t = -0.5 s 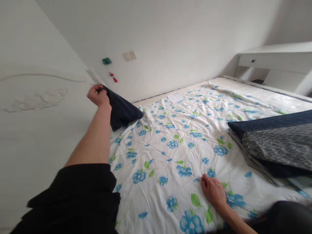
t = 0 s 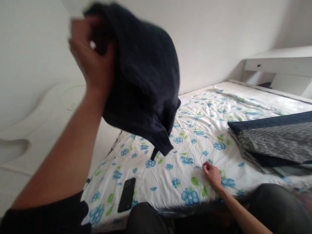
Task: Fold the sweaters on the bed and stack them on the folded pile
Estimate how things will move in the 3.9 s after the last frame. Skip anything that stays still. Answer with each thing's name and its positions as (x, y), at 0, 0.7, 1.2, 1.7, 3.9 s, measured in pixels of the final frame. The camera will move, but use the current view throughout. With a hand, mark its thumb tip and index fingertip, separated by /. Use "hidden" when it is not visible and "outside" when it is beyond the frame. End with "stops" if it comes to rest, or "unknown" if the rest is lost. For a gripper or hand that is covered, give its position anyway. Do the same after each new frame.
navy cable-knit sweater: (158, 133) (192, 175) (190, 175) (190, 175) (177, 149)
right hand: (204, 165)/(202, 167) (223, 179)/(221, 178) (221, 153)/(218, 157) (212, 184)/(211, 183) (208, 74)/(209, 72)

